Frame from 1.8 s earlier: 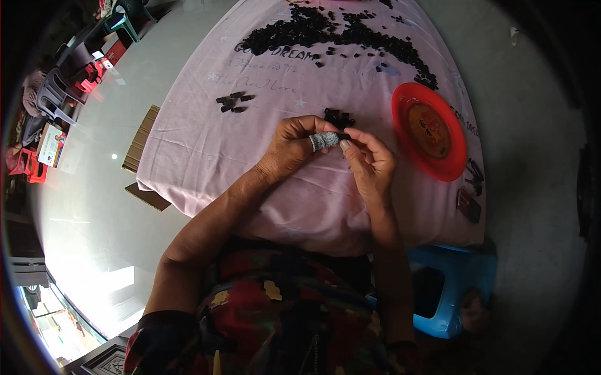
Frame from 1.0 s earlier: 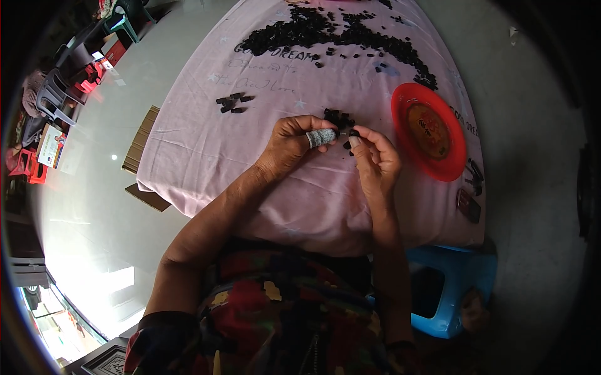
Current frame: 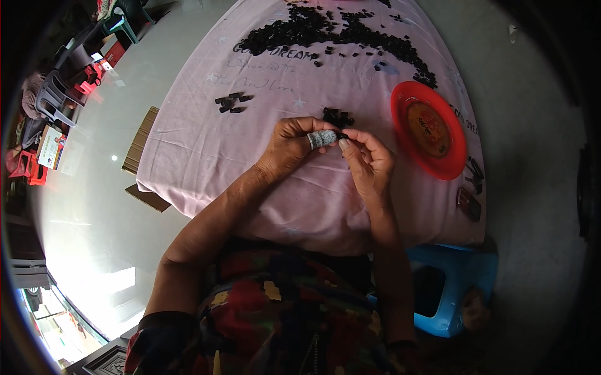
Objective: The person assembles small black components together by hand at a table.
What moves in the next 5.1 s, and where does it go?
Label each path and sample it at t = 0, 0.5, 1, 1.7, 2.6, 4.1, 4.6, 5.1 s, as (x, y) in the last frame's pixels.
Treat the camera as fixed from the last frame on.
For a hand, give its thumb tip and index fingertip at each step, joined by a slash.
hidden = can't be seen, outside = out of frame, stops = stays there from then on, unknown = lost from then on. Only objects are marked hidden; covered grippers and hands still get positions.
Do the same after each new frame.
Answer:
right hand: (343, 143)/(345, 131) (344, 144)/(347, 129) (344, 142)/(347, 129) (345, 143)/(348, 126) (342, 146)/(344, 134) (348, 141)/(351, 126) (342, 145)/(344, 129) (355, 138)/(361, 121)

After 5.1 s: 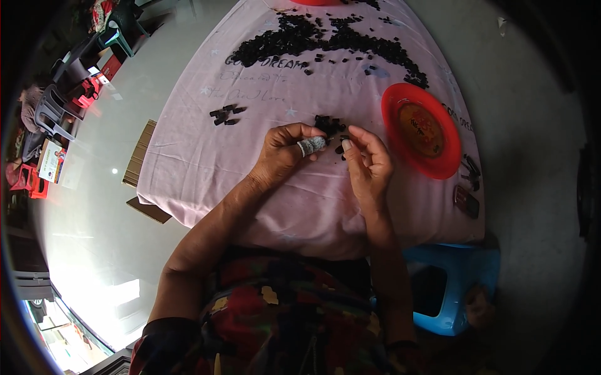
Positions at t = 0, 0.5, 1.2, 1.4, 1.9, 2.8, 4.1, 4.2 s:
small black insert piece: (345, 138) (335, 142) stops
right hand: (346, 143)/(351, 126) (335, 150)/(337, 135) (332, 154)/(335, 143) stops

